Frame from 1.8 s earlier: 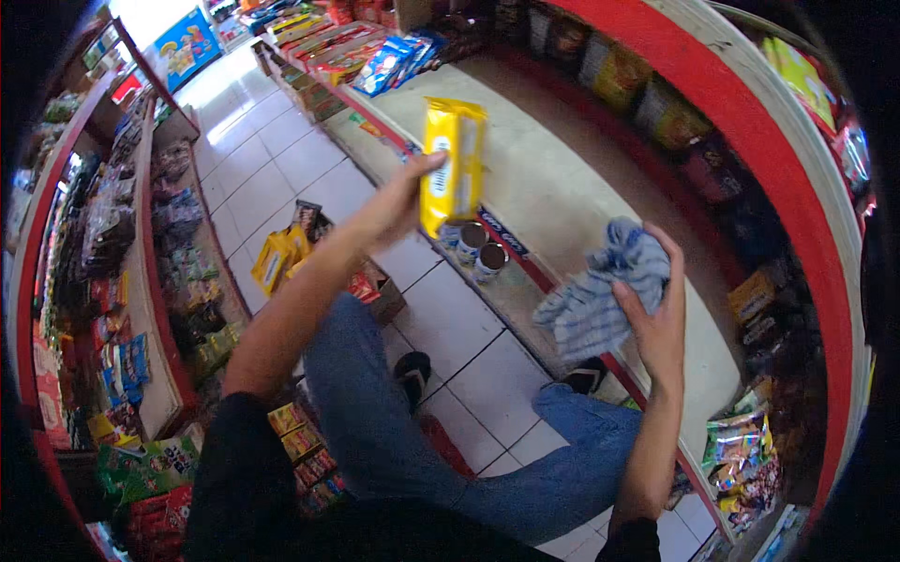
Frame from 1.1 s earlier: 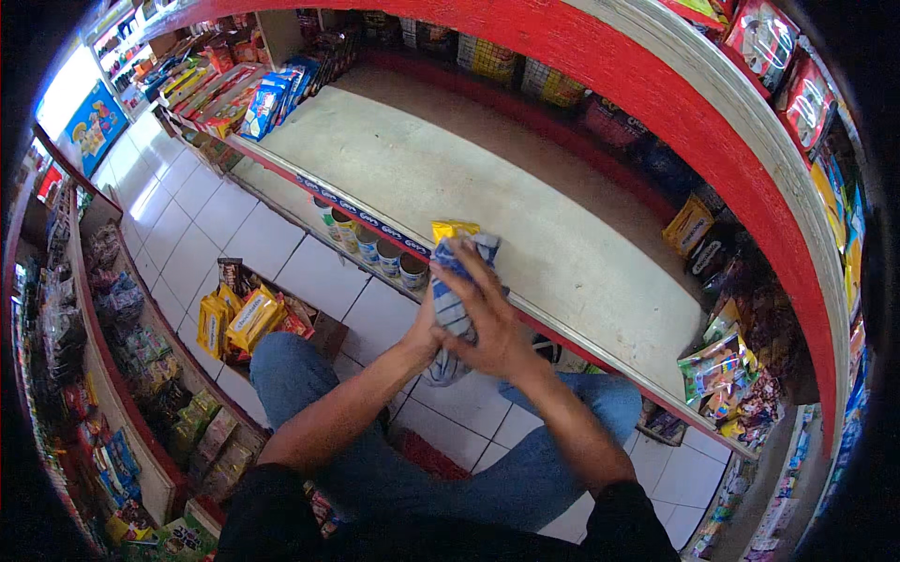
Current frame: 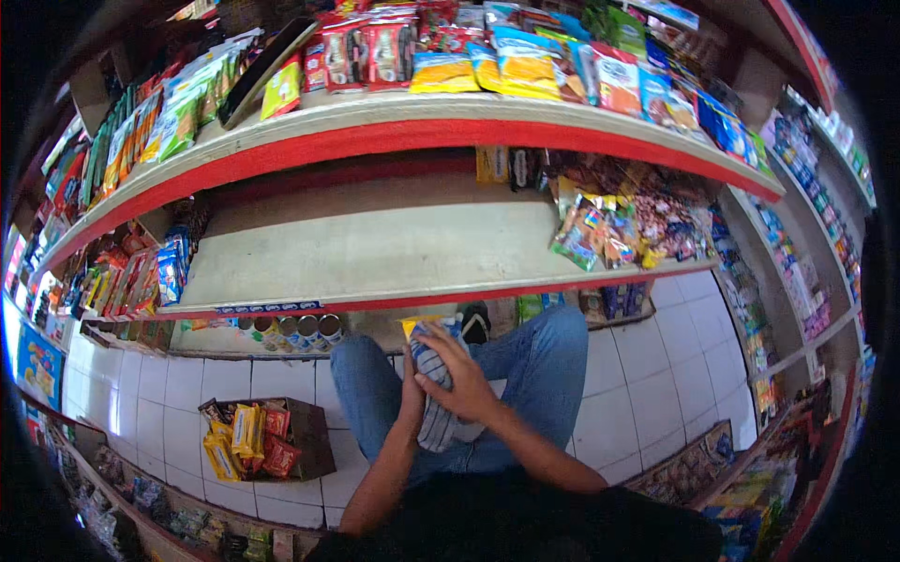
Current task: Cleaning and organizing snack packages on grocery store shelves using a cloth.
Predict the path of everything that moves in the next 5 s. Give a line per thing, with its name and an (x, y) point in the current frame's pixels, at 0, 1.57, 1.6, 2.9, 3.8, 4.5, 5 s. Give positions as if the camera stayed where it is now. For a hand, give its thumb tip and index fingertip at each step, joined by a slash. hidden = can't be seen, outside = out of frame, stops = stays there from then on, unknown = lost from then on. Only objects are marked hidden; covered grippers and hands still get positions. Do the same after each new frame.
blue striped cloth: (437, 386) (458, 362) (458, 361) (467, 378) (463, 385) (467, 391) (483, 378)
yellow Chocolatos pack: (415, 334) (440, 307) (439, 305) (443, 347) (438, 339) (440, 349) (447, 347)
left hand: (402, 346)/(424, 335) (430, 306)/(461, 300) (429, 309)/(459, 303) (432, 342)/(460, 334) (433, 351)/(451, 335) (425, 343)/(454, 332) (447, 350)/(458, 340)
right hand: (419, 377)/(420, 335) (448, 341)/(458, 300) (448, 343)/(455, 303) (450, 371)/(450, 336) (445, 380)/(445, 339) (460, 366)/(465, 327) (478, 349)/(483, 313)

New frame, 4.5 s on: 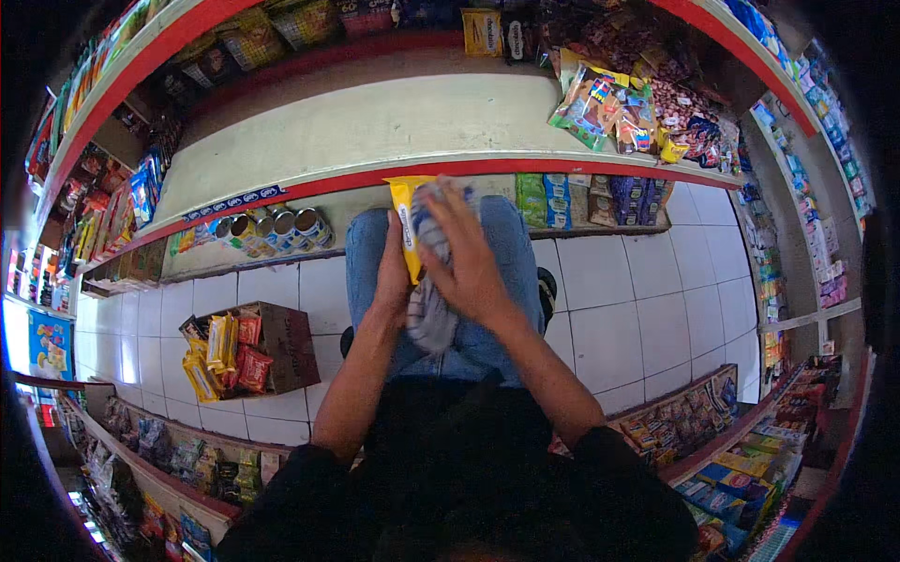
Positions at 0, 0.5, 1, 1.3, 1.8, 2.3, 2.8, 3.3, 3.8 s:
blue striped cloth: (436, 274) (456, 256) (486, 262) (450, 278) (443, 270) (463, 263) (476, 257) (488, 288) (478, 293)
yellow Chocolatos pack: (409, 225) (417, 221) (442, 222) (430, 210) (417, 220) (420, 247) (423, 225) (445, 232) (403, 216)
left hand: (389, 216)/(428, 206) (414, 223)/(432, 215) (433, 219)/(436, 206) (407, 211)/(443, 203) (386, 205)/(437, 198) (419, 231)/(441, 225) (417, 214)/(422, 208) (440, 224)/(440, 214) (397, 207)/(376, 189)
right hand: (427, 240)/(435, 192) (449, 218)/(455, 173) (496, 206)/(490, 176) (447, 246)/(456, 195) (438, 237)/(452, 186) (442, 214)/(442, 174) (475, 208)/(462, 197) (482, 222)/(467, 209) (486, 229)/(465, 235)

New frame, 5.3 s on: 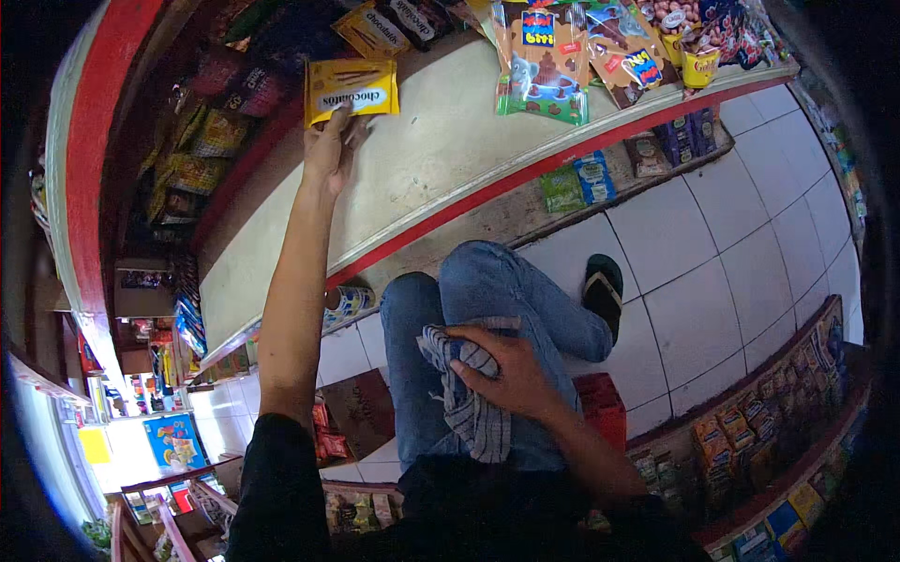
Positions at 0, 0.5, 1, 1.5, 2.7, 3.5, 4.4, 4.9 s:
blue striped cloth: (471, 386) (461, 384) (459, 378) (458, 379) (457, 378) (489, 350) (446, 312) (389, 416)
yellow Chocolatos pack: (352, 91) (341, 120) (348, 131) (342, 51) (374, 39) stops
yellow Chocolatos pack: hidden hidden hidden hidden hidden (269, 439) (244, 431) (352, 354)
left hand: (346, 101)/(346, 101) (338, 141)/(316, 135) (330, 149)/(318, 133) (347, 72)/(347, 68) (381, 63)/(370, 63) (283, 425)/(280, 426) (295, 398)/(268, 390) (347, 345)/(353, 299)
right hand: (458, 369)/(449, 330) (451, 361)/(444, 324) (452, 358)/(444, 323) (453, 359)/(448, 323) (452, 358)/(448, 326) (478, 317)/(487, 290) (437, 278)/(452, 234) (381, 413)/(372, 365)

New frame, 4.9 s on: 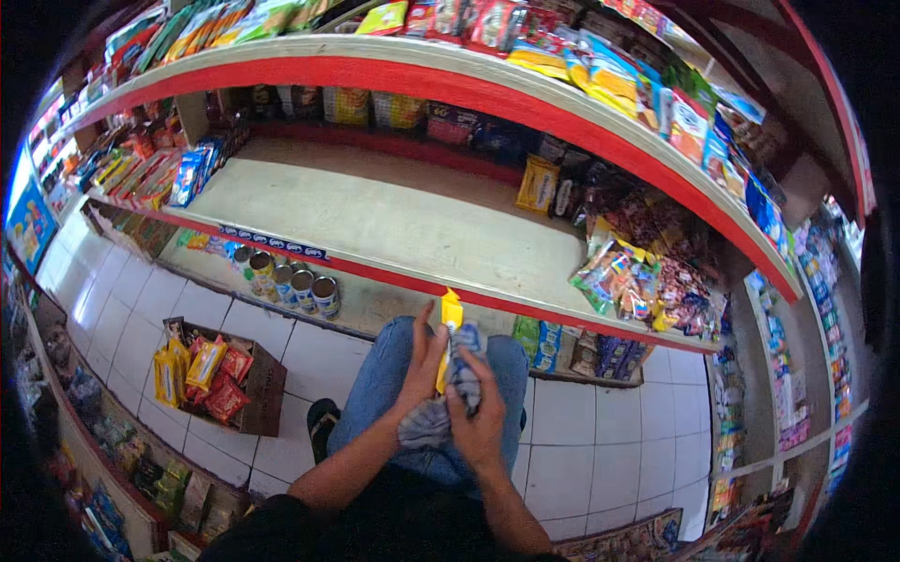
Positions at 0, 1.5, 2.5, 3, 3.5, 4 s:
blue striped cloth: (447, 393) (441, 398) (453, 382) (478, 373) (493, 362) (465, 365)
yellow Chocolatos pack: (449, 337) (447, 316) (446, 326) (463, 346) (463, 384) (446, 356)
left hand: (441, 329)/(441, 307) (431, 336)/(432, 312) (429, 338)/(455, 347) (460, 361)/(456, 324) (472, 372)/(472, 353) (436, 346)/(459, 346)
right hand: (448, 387)/(466, 352) (438, 396)/(456, 360) (452, 383)/(469, 347) (466, 369)/(496, 331) (487, 360)/(509, 325) (454, 375)/(470, 336)

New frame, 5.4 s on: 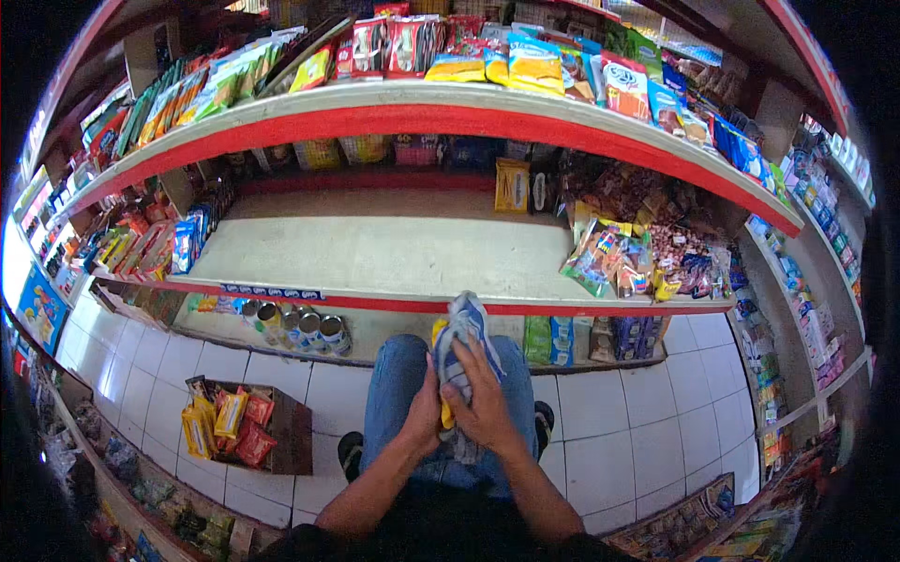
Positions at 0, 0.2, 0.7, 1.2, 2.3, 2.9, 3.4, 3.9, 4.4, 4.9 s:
blue striped cloth: (463, 362) (471, 356) (458, 358) (449, 382) (471, 353) (495, 359) (460, 396) (470, 388) (451, 377) (528, 368)
yellow Chocolatos pack: (442, 365) (446, 377) (436, 356) (426, 334) (446, 369) (452, 351) (448, 346) (444, 345) (427, 328) (433, 346)
left hand: (431, 360)/(458, 360) (433, 362)/(461, 364) (441, 365)/(456, 361) (413, 348)/(451, 346) (428, 358)/(452, 353) (450, 352)/(445, 342) (438, 341)/(430, 319) (427, 343)/(441, 337) (402, 336)/(445, 336) (392, 311)/(447, 318)
right hand: (442, 385)/(457, 340) (452, 369)/(471, 330) (441, 379)/(453, 333) (433, 400)/(447, 359) (461, 359)/(473, 325) (507, 341)/(517, 314) (458, 385)/(468, 348) (473, 363)/(487, 330) (444, 401)/(447, 359) (543, 359)/(550, 337)

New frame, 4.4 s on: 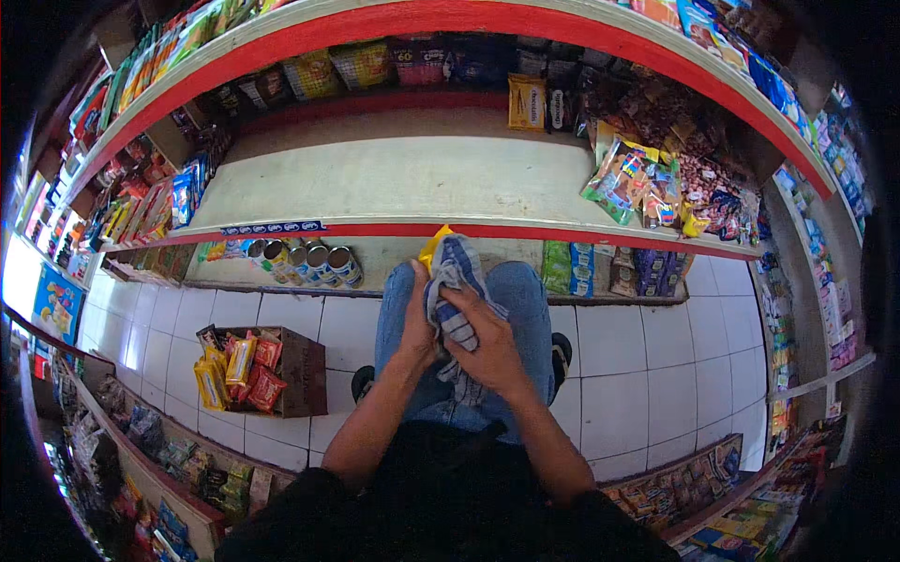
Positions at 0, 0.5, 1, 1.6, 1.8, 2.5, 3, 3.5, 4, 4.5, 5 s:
blue striped cloth: (460, 306) (545, 297) (663, 331) (541, 375) (534, 370) (526, 373) (524, 365) (525, 371) (519, 362) (522, 364) (528, 364)
yellow Chocolatos pack: (435, 253) (446, 269) (505, 182) (530, 150) (520, 142) (529, 121) (535, 109) (519, 112) (520, 108) (507, 108) (517, 106)
left hand: (406, 262)/(455, 261) (394, 235)/(456, 241) (474, 157)/(497, 167) (510, 156)/(494, 132) (502, 134)/(490, 127) (519, 93)/(518, 80) (521, 106)/(517, 77) (501, 122)/(501, 96) (508, 127)/(498, 88) (495, 128)/(483, 101) (492, 158)/(462, 132)
right hand: (452, 333)/(454, 286) (561, 288)/(570, 264) (690, 337)/(685, 328) (542, 363)/(553, 346) (535, 360)/(545, 345) (520, 359)/(530, 344) (522, 358)/(532, 342) (524, 361)/(531, 346) (519, 360)/(532, 345) (521, 358)/(531, 343) (527, 352)/(535, 338)

